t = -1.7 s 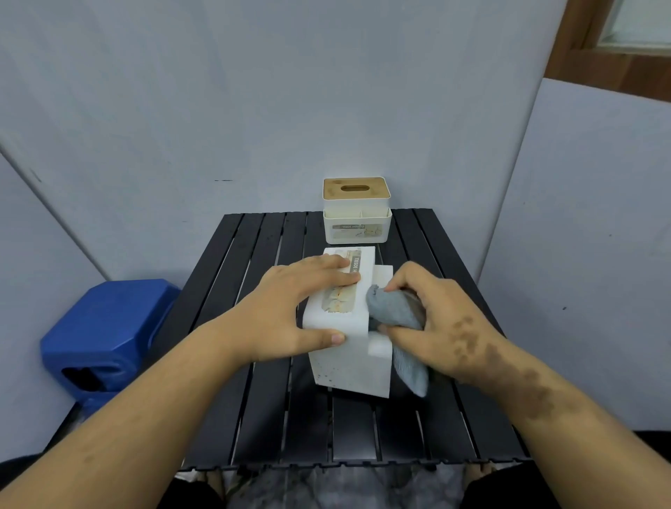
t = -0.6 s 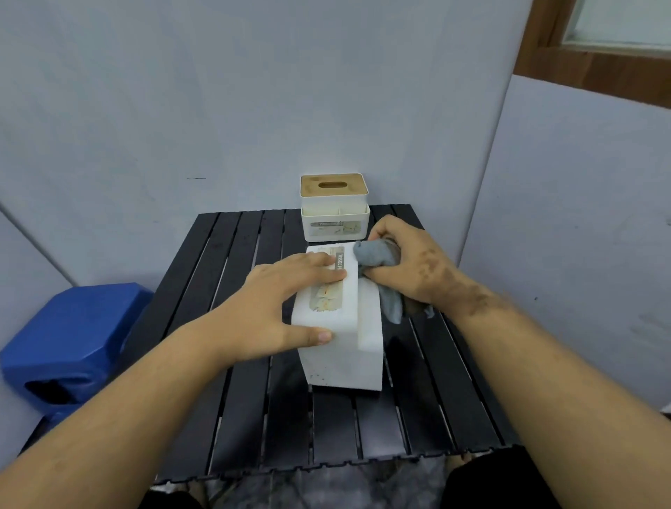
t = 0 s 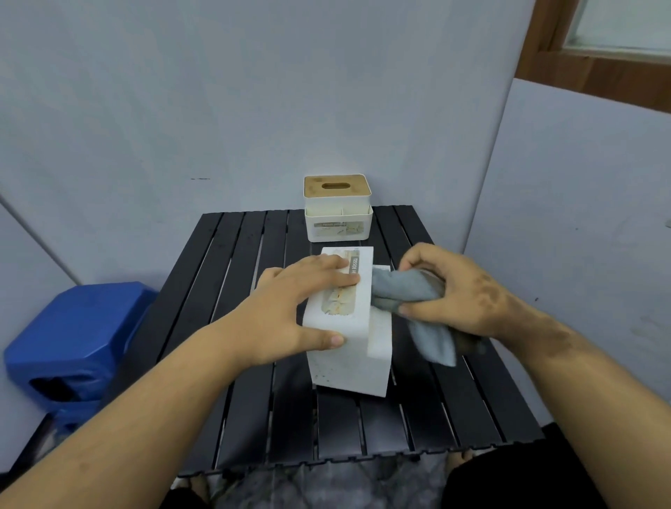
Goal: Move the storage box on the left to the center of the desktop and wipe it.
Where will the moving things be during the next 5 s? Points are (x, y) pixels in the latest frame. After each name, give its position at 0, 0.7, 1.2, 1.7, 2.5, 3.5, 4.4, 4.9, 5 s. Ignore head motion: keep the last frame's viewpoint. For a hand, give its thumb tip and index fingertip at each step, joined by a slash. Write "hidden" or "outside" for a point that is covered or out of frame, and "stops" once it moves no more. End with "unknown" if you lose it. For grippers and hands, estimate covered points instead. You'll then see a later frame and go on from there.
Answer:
white storage box with wooden lid: (349, 323) (353, 326) (347, 323) (353, 322) (338, 272) (294, 268) (277, 273) (288, 280) (285, 286)
blue-gray cleaning cloth: (417, 304) (407, 321) (405, 372) (423, 380) (392, 270) (352, 259) (313, 271) (343, 255) (323, 257)
left hand: (342, 341)/(358, 275) (348, 338)/(361, 275) (342, 336)/(357, 273) (334, 361)/(355, 267) (329, 260)/(350, 209) (276, 300)/(260, 231) (276, 314)/(253, 252) (288, 329)/(267, 261) (294, 331)/(269, 262)
right hand: (402, 311)/(405, 280) (392, 324)/(393, 291) (410, 403)/(411, 363) (408, 384)/(431, 344) (378, 277)/(396, 237) (342, 267)/(345, 235) (301, 279)/(307, 245) (333, 246)/(334, 226) (313, 255)/(313, 231)

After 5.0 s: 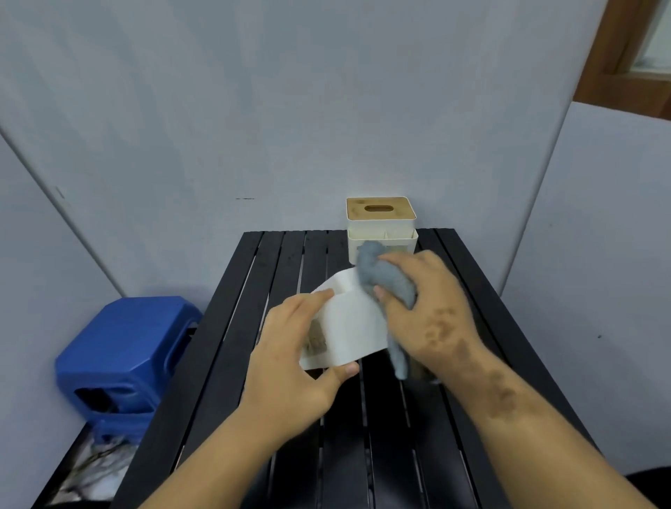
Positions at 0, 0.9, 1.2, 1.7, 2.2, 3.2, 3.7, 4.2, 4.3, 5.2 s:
white storage box with wooden lid: (348, 319) (348, 317) (341, 320) (349, 325) (357, 335) (303, 359) (310, 366) (314, 366) (320, 363) (330, 352)
blue-gray cleaning cloth: (386, 290) (411, 304) (367, 305) (427, 337) (431, 331) (336, 347) (367, 347) (393, 343) (408, 341) (408, 331)
left hand: (357, 369)/(332, 294) (324, 357)/(300, 294) (338, 363)/(312, 300) (316, 336)/(306, 269) (392, 340)/(392, 260) (306, 412)/(281, 293) (309, 429)/(280, 309) (311, 422)/(273, 306) (310, 421)/(275, 308) (313, 406)/(281, 306)
right hand: (376, 287)/(375, 261) (406, 309)/(405, 275) (358, 307)/(350, 272) (415, 313)/(412, 295) (420, 308)/(418, 287) (339, 362)/(313, 324) (360, 323)/(349, 311) (383, 323)/(378, 308) (398, 312)/(393, 308) (401, 309)/(396, 296)

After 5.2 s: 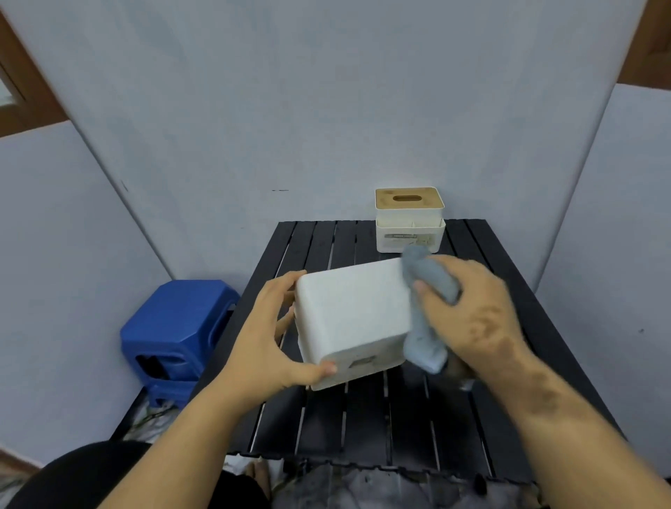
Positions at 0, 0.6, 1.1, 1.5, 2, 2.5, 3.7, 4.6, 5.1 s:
white storage box with wooden lid: (353, 320) (363, 312) (373, 304) (351, 322) (334, 332) (334, 336) (351, 331) (338, 330) (349, 319)
blue-gray cleaning cloth: (426, 304) (451, 321) (422, 302) (426, 313) (390, 326) (374, 329) (414, 312) (377, 325) (418, 319)
left hand: (337, 366)/(311, 277) (372, 322)/(358, 231) (397, 328)/(394, 239) (349, 366)/(325, 264) (345, 390)/(317, 287) (358, 396)/(327, 287) (358, 397)/(321, 293) (359, 363)/(311, 276) (341, 347)/(297, 268)
right hand: (420, 284)/(416, 273) (437, 298)/(435, 282) (413, 275)/(413, 252) (421, 291)/(416, 286) (374, 309)/(368, 286) (361, 321)/(351, 292) (408, 313)/(389, 284) (367, 327)/(352, 294) (420, 304)/(418, 281)

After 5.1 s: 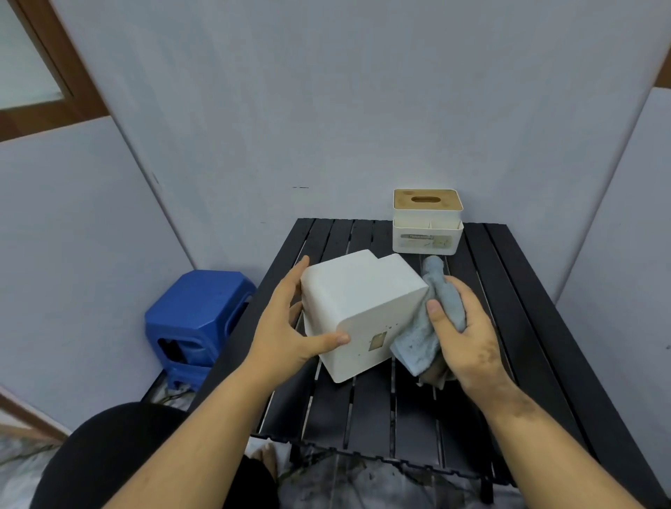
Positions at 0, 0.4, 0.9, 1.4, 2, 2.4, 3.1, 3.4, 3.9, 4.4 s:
white storage box with wooden lid: (360, 312) (358, 312) (357, 301) (356, 297) (340, 275) (329, 276) stops
blue-gray cleaning cloth: (429, 317) (422, 318) (369, 348) (373, 340) (340, 309) (357, 301) (378, 277) (380, 274) (359, 244) (370, 253)
left hand: (350, 338)/(313, 261) (354, 364)/(338, 285) (348, 354)/(341, 291) (342, 343)/(336, 287) (318, 299)/(305, 254) (316, 293)/(308, 248) (322, 296)/(313, 252) (323, 295)/(309, 253) (325, 297)/(311, 253) (320, 296)/(305, 254)
right hand: (431, 302)/(431, 279) (424, 304)/(436, 286) (369, 349)/(390, 319) (375, 335)/(390, 316) (335, 311)/(340, 278) (351, 296)/(358, 266) (371, 266)/(376, 247) (376, 263)/(374, 251) (354, 235)/(354, 220) (369, 244)/(364, 233)

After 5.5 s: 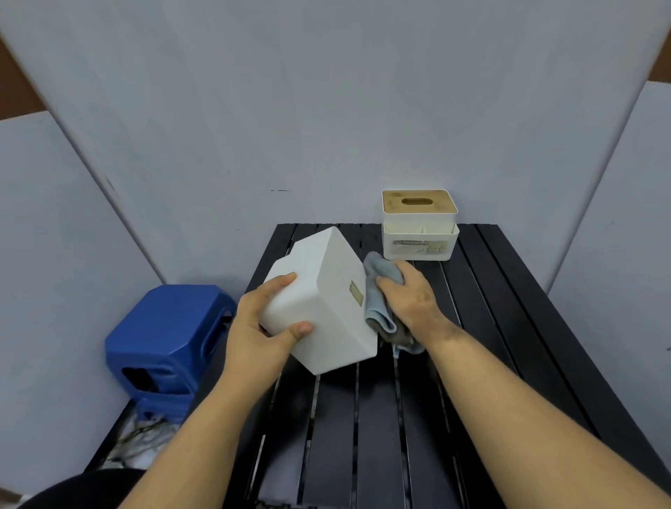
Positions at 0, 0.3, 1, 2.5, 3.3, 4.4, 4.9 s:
white storage box with wooden lid: (322, 300) (309, 299) (352, 326) (402, 388) (409, 384) (411, 384) (404, 391)
blue-gray cleaning cloth: (382, 296) (334, 293) (418, 315) (488, 378) (481, 363) (519, 388) (418, 331)
left hand: (309, 324)/(291, 279) (313, 325)/(296, 276) (350, 368)/(299, 285) (360, 408)/(424, 390) (395, 419)/(400, 393) (381, 405)/(393, 383) (371, 394)/(390, 376)
right hand: (382, 278)/(378, 276) (336, 280)/(329, 255) (415, 296)/(406, 265) (472, 355)/(457, 342) (467, 351)/(465, 349) (502, 374)/(490, 353) (406, 326)/(407, 313)

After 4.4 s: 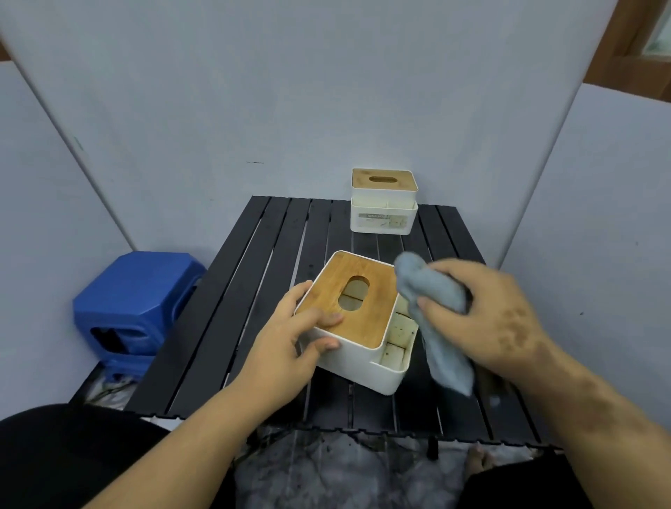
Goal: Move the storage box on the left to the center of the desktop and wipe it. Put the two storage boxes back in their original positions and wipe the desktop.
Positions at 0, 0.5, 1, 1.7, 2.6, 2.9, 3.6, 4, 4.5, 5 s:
white storage box with wooden lid: (356, 320) (351, 326) (341, 302) (320, 284) (284, 197) (289, 191) stops
blue-gray cleaning cloth: (435, 313) (367, 281) (422, 289) (367, 294) (314, 195) (317, 189) (345, 236) (382, 328) (396, 290) (338, 310)
left hand: (332, 340)/(342, 318) (324, 332)/(339, 313) (286, 280)/(299, 250) (296, 319)/(290, 263) (275, 215)/(267, 184) (280, 209)/(272, 179) (274, 239)/(268, 218) (279, 363)/(275, 324) (273, 370)/(273, 339) (225, 359)/(227, 336)
right hand: (424, 303)/(416, 287) (357, 276)/(359, 266) (416, 267)/(412, 255) (339, 322)/(368, 262) (296, 211)/(317, 173) (298, 204)/(318, 170) (330, 255)/(340, 217) (373, 344)/(379, 312) (395, 299)/(395, 283) (354, 324)/(334, 294)

